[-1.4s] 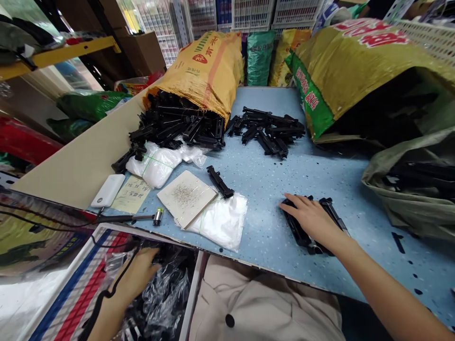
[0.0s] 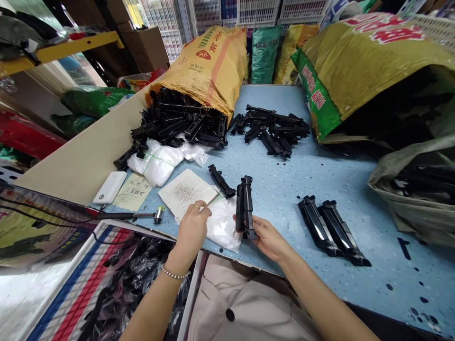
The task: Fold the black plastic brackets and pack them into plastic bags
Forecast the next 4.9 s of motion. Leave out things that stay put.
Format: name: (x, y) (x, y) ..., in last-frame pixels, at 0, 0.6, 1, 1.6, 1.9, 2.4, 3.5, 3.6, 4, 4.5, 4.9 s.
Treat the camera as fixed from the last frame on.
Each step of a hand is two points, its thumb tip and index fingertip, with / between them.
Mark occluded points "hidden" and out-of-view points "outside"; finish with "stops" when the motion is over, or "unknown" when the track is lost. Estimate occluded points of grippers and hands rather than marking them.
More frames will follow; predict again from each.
black plastic bracket: (245, 207) (242, 234) (239, 235) hidden hidden hidden hidden hidden hidden hidden hidden
black plastic bracket: (317, 225) (317, 225) (317, 225) (318, 231) (277, 224) (258, 205) (246, 202) (246, 201) (235, 232) (244, 236) (235, 231)
clear plastic bag: (220, 224) (223, 223) (232, 226) hidden hidden hidden hidden hidden hidden hidden hidden
clear plastic bag: hidden hidden hidden hidden hidden (232, 223) (226, 227) (226, 227) (222, 224) (223, 218) (235, 223)
left hand: (204, 218)/(213, 216) (216, 246)/(229, 220) (237, 275)/(252, 248) (170, 259)/(172, 259) (234, 221)/(236, 221) (228, 216)/(226, 213) (224, 216)/(213, 215) (224, 217)/(213, 215) (207, 217)/(220, 203) (214, 245)/(226, 218) (239, 280)/(262, 256)
right hand: (246, 224)/(241, 227) (252, 246)/(238, 254) (243, 247)/(242, 260) (320, 213)/(298, 208) (294, 219)/(287, 217) (259, 218)/(249, 216) (244, 214)/(236, 214) (243, 214)/(236, 214) (243, 243)/(235, 249) (247, 247)/(239, 250) (238, 252)/(236, 253)

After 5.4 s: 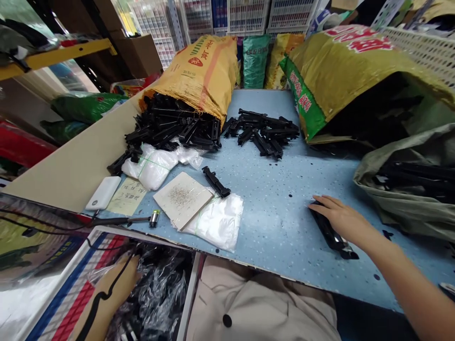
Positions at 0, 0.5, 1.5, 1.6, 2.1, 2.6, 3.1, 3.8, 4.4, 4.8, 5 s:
black plastic bracket: (331, 232) (284, 219) (234, 189) (228, 191) (238, 208) (216, 221) (105, 270) hidden hidden hidden hidden
black plastic bracket: (216, 182) (216, 182) (216, 182) (216, 182) (216, 182) (216, 182) (216, 182) (216, 182) (230, 170) (249, 162) (248, 157)
clear plastic bag: hidden hidden (221, 227) (221, 230) (218, 221) (228, 216) (126, 262) hidden hidden hidden hidden
left hand: (142, 269)/(149, 258) (223, 216)/(221, 219) (218, 218)/(207, 216) (223, 220)/(212, 217) (201, 217)/(212, 201) (236, 271)/(249, 242) (103, 297)/(107, 297) (139, 259)/(139, 258) (238, 183)/(234, 173) (240, 184)/(243, 168) (242, 179)/(243, 168)
right hand: (332, 214)/(308, 208) (295, 225)/(289, 221) (237, 209)/(235, 211) (233, 209)/(230, 212) (241, 225)/(234, 233) (233, 245)/(236, 248) (243, 253)/(236, 252) (244, 251)/(237, 251) (273, 140)/(270, 135) (276, 128)/(278, 124) (272, 147)/(276, 144)

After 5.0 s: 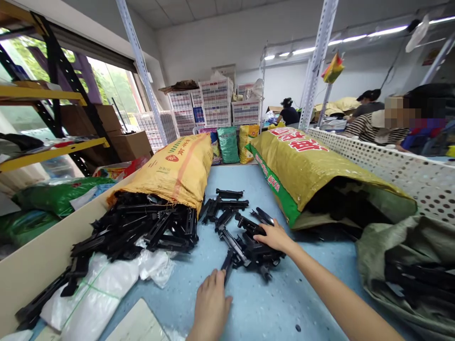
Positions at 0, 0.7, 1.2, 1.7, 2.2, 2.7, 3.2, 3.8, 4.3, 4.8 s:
black plastic bracket: (227, 267) outside outside outside hidden hidden hidden hidden hidden hidden
black plastic bracket: hidden hidden hidden hidden hidden (274, 300) (274, 300) (270, 289) outside outside
left hand: (224, 303)/(225, 277) outside outside outside outside outside outside outside outside/(250, 336) outside
right hand: (255, 238)/(259, 230) outside outside outside outside/(280, 340) outside outside (267, 286)/(268, 277) outside outside

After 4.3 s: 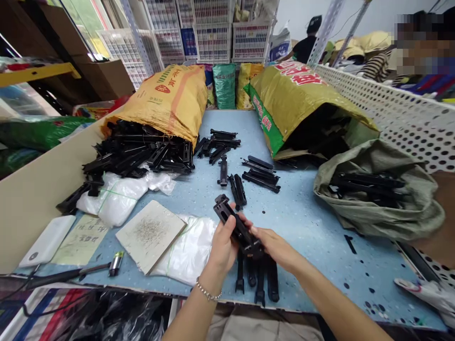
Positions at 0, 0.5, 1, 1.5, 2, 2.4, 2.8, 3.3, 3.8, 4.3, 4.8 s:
black plastic bracket: (238, 227) (234, 245) (228, 256) (268, 246) stops
black plastic bracket: (237, 190) (237, 190) (237, 188) (217, 222) (227, 243) (221, 244) (220, 258) (250, 255) stops
black plastic bracket: (261, 180) (261, 180) (261, 180) (261, 180) (261, 180) (261, 180) (261, 180) (255, 190) (244, 263) (233, 245) (234, 253)
left hand: (233, 216)/(233, 205) (238, 228)/(237, 224) (228, 240)/(225, 231) (218, 223)/(213, 212) (228, 234)/(234, 236) (228, 243)/(220, 227) (216, 247)/(213, 234) (233, 237)/(223, 218) (245, 244)/(238, 223) (227, 230)/(228, 221) (230, 239)/(225, 228)
right hand: (252, 227)/(249, 242) (248, 235)/(247, 244) (233, 204)/(234, 203) (227, 246)/(223, 229) (243, 231)/(245, 248) (235, 273)/(243, 284) (256, 196)/(251, 198) (256, 206)/(255, 200) (250, 236)/(251, 234) (237, 264)/(245, 266) (255, 188)/(251, 181)

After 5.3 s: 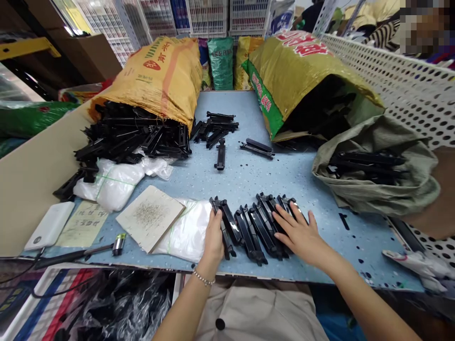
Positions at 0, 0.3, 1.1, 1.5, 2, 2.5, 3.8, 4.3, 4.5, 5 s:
black plastic bracket: (249, 234) (249, 234) (249, 234) (249, 234) (249, 234) (249, 234) (249, 234) (244, 243) (248, 242) (232, 225)
black plastic bracket: (226, 225) (227, 231) (195, 209) (188, 205) (183, 207) (189, 211) (183, 242) hidden hidden hidden
clear plastic bag: hidden hidden (197, 243) (193, 243) (196, 246) (190, 240) (198, 234) hidden hidden hidden
left hand: (221, 211)/(220, 206) (211, 228)/(206, 216) (193, 229)/(184, 230) (177, 234)/(184, 233) (191, 232)/(184, 234) (170, 239)/(182, 239) (203, 293)/(215, 259) outside unknown
right hand: (276, 233)/(271, 216) (239, 254)/(236, 229) (215, 220)/(209, 222) (205, 214)/(201, 217) (206, 215)/(199, 221) (205, 218)/(201, 221) (209, 257)/(207, 265) (242, 227)/(224, 226) (245, 219)/(231, 225) (246, 225)/(242, 218)

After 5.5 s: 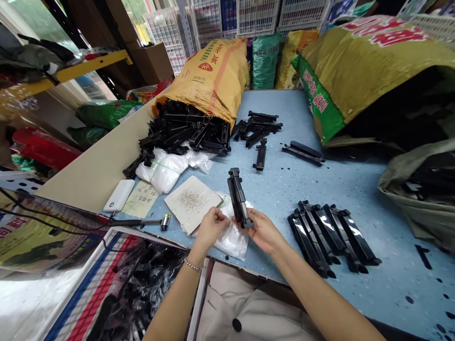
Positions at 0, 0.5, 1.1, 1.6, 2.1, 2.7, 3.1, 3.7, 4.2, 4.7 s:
black plastic bracket: (312, 242) (312, 242) (312, 242) (281, 238) (255, 218) (236, 202) (247, 218) (256, 247) (256, 242) (181, 300)
black plastic bracket: (239, 198) (240, 240) (196, 299) hidden hidden hidden hidden hidden hidden hidden
clear plastic bag: (232, 236) (223, 222) (192, 279) hidden hidden hidden hidden hidden hidden hidden
clear plastic bag: hidden hidden hidden hidden (234, 231) (232, 239) (225, 227) (231, 224) (244, 223) (176, 276)
left hand: (227, 222)/(222, 221) (211, 222)/(219, 203) (196, 310)/(215, 285) (236, 231)/(239, 231) (229, 224)/(221, 220) (226, 225)/(219, 221) (205, 224)/(215, 212) (226, 265)/(242, 237) (230, 276)/(246, 251) (177, 308)/(190, 287)
right hand: (244, 212)/(243, 214) (251, 250)/(246, 255) (270, 263)/(255, 257) (297, 233)/(285, 228) (259, 229)/(252, 225) (241, 213)/(237, 217) (251, 232)/(244, 237) (258, 256)/(247, 263) (259, 250)/(252, 260) (318, 232)/(302, 222)

